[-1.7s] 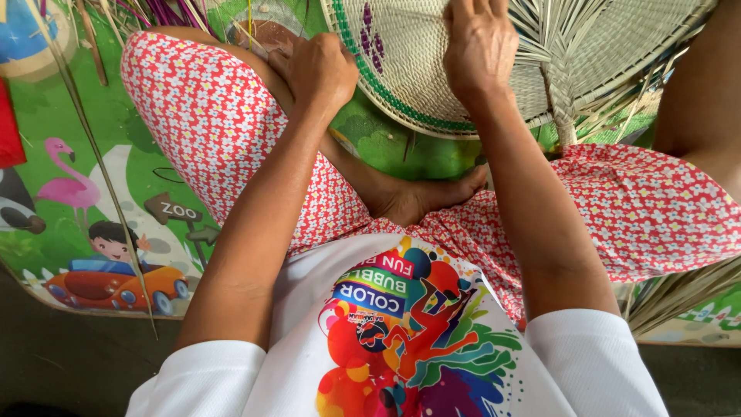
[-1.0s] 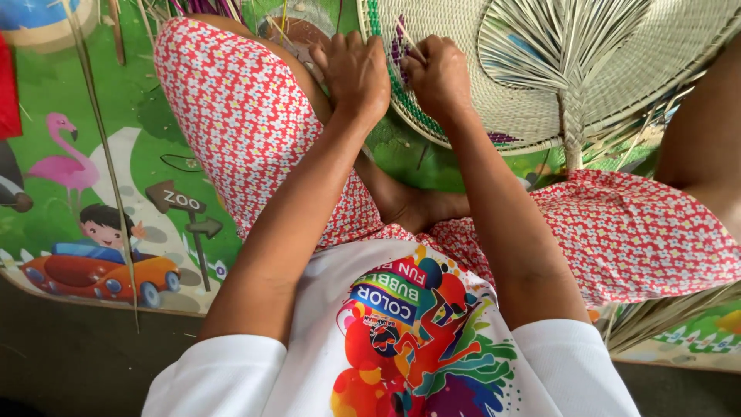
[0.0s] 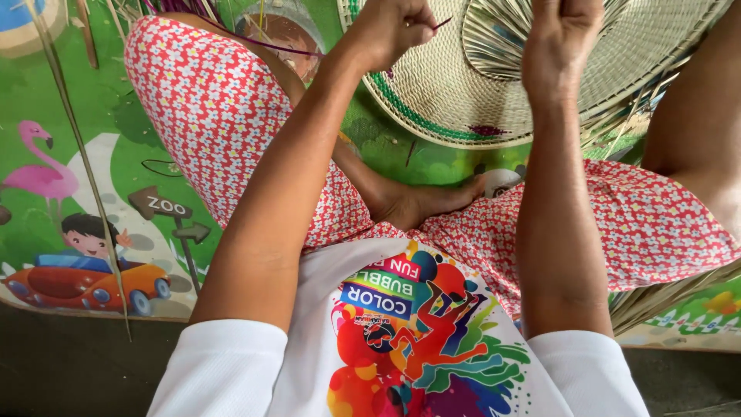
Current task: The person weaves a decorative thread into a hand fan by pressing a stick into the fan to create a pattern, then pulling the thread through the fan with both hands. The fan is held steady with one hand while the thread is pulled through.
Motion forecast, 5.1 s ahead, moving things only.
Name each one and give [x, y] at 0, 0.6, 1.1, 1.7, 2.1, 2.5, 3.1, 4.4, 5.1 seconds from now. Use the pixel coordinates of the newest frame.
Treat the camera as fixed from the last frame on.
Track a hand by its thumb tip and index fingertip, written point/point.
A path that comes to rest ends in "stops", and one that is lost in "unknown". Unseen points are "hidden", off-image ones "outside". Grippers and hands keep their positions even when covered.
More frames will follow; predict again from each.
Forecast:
purple decorative thread: [289, 50] [270, 45] [267, 47] [264, 46] [266, 47] [265, 47] [266, 47] [279, 52] [279, 53]
thin wooden weaving stick: [419, 35] [406, 43] [402, 48] [399, 47] [405, 49] [402, 50] [399, 51] [406, 52] [405, 53]
left hand: [429, 34]/[430, 35] [374, 47]/[353, 53] [351, 45]/[351, 55] [348, 46]/[354, 55] [354, 45]/[355, 54] [355, 46]/[352, 56] [355, 45]/[353, 54] [354, 53]/[355, 64] [373, 48]/[365, 52]
right hand: outside/[558, 19] [415, 39]/[447, 39] [408, 44]/[439, 40] [412, 39]/[432, 37] [409, 54]/[434, 42] [404, 50]/[427, 40] [403, 55]/[426, 45] stops

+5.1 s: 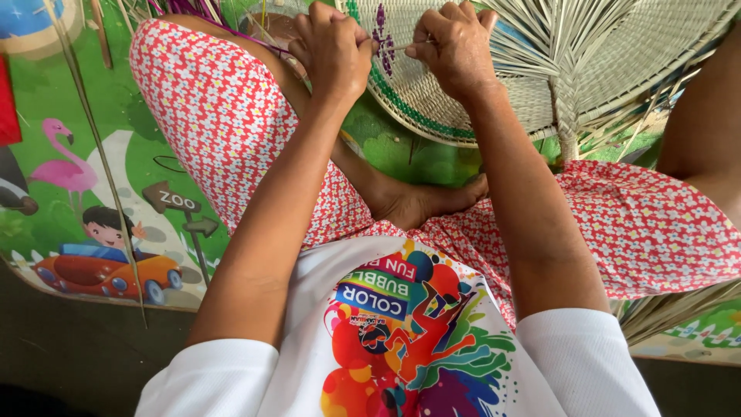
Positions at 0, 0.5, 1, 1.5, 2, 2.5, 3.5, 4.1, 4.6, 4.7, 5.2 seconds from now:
purple decorative thread: [278, 49] [280, 49] [277, 47] [270, 50] [270, 52] [272, 52] [261, 45] [271, 47] [272, 49] [274, 49] [278, 51]
left hand: [373, 42]/[364, 46] [372, 47]/[362, 45] [370, 51]/[361, 50] [376, 52]/[357, 48] [376, 53]/[354, 49] [375, 52]/[355, 43] [355, 50]/[353, 52] [357, 54]/[351, 57] [359, 57]/[353, 63] [358, 57]/[353, 63] [368, 55]/[358, 57]
right hand: [404, 51]/[424, 44] [404, 50]/[425, 43] [398, 53]/[422, 47] [403, 49]/[420, 52] [399, 53]/[418, 52] [422, 52]/[414, 42] [422, 53]/[407, 41] [424, 48]/[414, 39] [422, 45]/[414, 38] [423, 44]/[415, 39] [444, 35]/[437, 32]

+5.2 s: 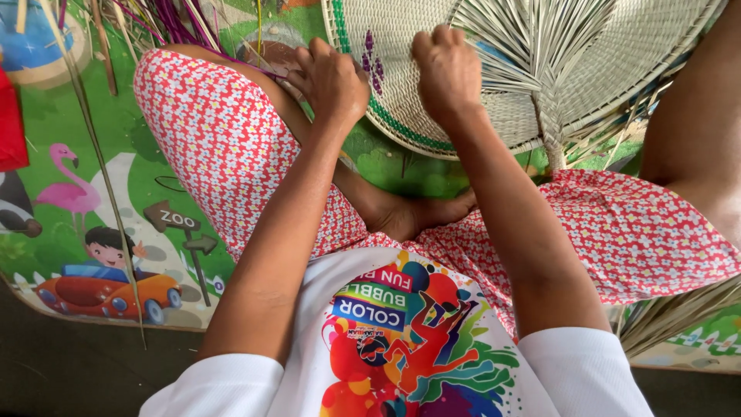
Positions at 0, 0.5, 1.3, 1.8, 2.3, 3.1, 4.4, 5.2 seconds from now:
woven palm hand fan: [529, 32] [526, 28] [528, 14] [526, 26] stops
purple decorative thread: [273, 75] [273, 74] [426, 59] [449, 55] [402, 69] [383, 68] [485, 31] [495, 33]
thin wooden weaving stick: [395, 67] [402, 62] [490, 36] [447, 45] [407, 54] [391, 47] [401, 48] [398, 53]
left hand: [358, 76]/[349, 79] [342, 77]/[342, 80] [363, 84]/[356, 64] [374, 137]/[370, 100] [382, 146]/[374, 112] [378, 147]/[374, 113] [382, 149]/[374, 113] [388, 152]/[373, 113]
right hand: [429, 57]/[422, 54] [397, 68]/[403, 76] [497, 39]/[501, 46] outside [410, 69]/[424, 55] [391, 55]/[401, 64] [400, 61]/[411, 67] [401, 57]/[411, 62]

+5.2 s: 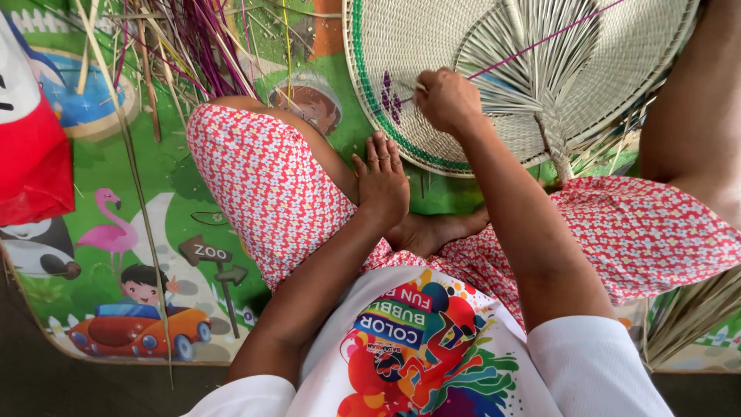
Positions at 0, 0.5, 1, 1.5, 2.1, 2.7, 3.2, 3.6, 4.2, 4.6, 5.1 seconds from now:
purple decorative thread: [498, 64] [490, 68] [489, 69] [486, 71] [484, 71] [488, 72] [500, 68] [503, 72] [526, 89] [551, 73] [444, 64]
thin wooden weaving stick: [412, 86] [411, 84] [413, 84] [413, 85] [414, 85] [414, 85] [437, 76] [438, 81] [398, 167] [464, 119] [601, 84]
left hand: [406, 174]/[391, 140] [405, 173]/[391, 140] [405, 173]/[390, 140] [399, 172]/[390, 141] [401, 173]/[390, 141] [397, 175]/[389, 141] [382, 119]/[382, 120] [374, 98]/[373, 105] [380, 98]/[380, 99] [432, 113]/[437, 96] [144, 80]/[167, 63]
right hand: [416, 89]/[424, 93] [415, 90]/[421, 91] [417, 89]/[423, 91] [418, 88]/[424, 92] [418, 89]/[423, 92] [418, 89]/[424, 90] [431, 89]/[443, 89] [437, 86]/[444, 93] [419, 159]/[415, 157] [450, 120]/[457, 121] [546, 78]/[567, 105]

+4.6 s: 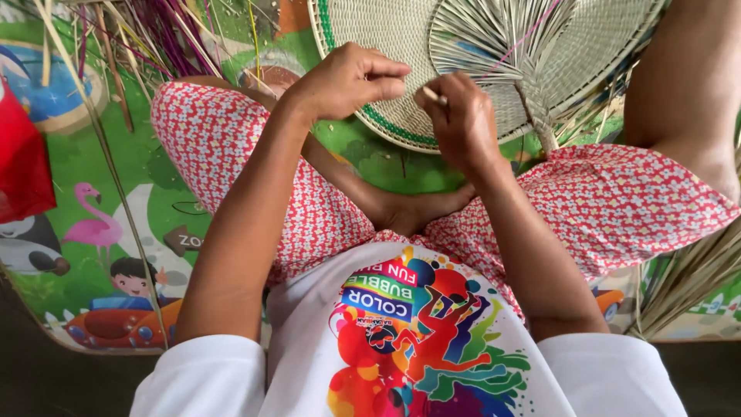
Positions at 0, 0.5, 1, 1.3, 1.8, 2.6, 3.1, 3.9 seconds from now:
woven palm hand fan: [500, 25] [500, 25] [500, 25] [500, 25] [483, 13] outside outside outside
purple decorative thread: [519, 41] [400, 36] [393, 98] [339, 97] [340, 86] [336, 74] [323, 44] [338, 36]
thin wooden weaving stick: [433, 95] [571, 50] [443, 84] [519, 71] [537, 126] [530, 119] [537, 112] hidden
left hand: [399, 91]/[405, 73] [85, 68]/[105, 49] [392, 107]/[381, 118] [326, 101]/[324, 109] [324, 96]/[324, 104] [321, 71]/[331, 81] [306, 39]/[318, 45] [327, 49]/[331, 59]
right hand: [419, 97]/[427, 98] [514, 47]/[538, 75] [396, 98]/[411, 109] [499, 86]/[507, 99] [514, 142]/[544, 137] [502, 150]/[539, 130] [492, 138]/[526, 127] [559, 117]/[570, 120]

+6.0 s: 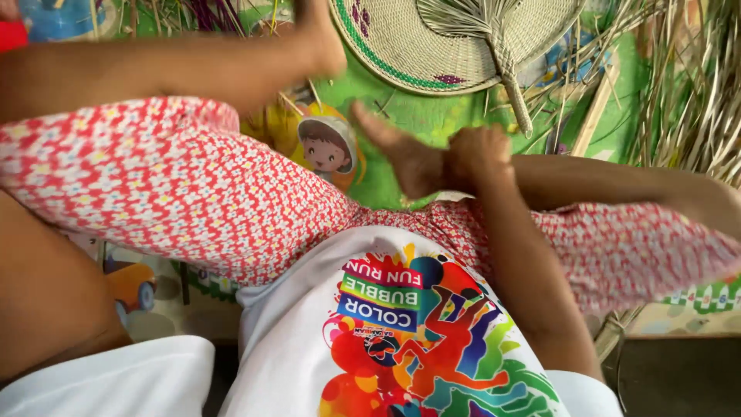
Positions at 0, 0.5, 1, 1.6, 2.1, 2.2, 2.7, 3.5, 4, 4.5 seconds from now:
woven palm hand fan: [463, 17] outside outside outside outside stops
purple decorative thread: hidden hidden [206, 81] [244, 48] [254, 35] [251, 38] [250, 42] [247, 42] [251, 28] [250, 29]
right hand: [451, 146]/[463, 153] [482, 93]/[494, 88] [508, 85]/[517, 95] [515, 47]/[540, 55] [507, 90]/[522, 91] [514, 53]/[530, 75] [417, 94]/[414, 96] [395, 96]/[399, 92] [431, 64]/[434, 80] [410, 91]/[410, 93]

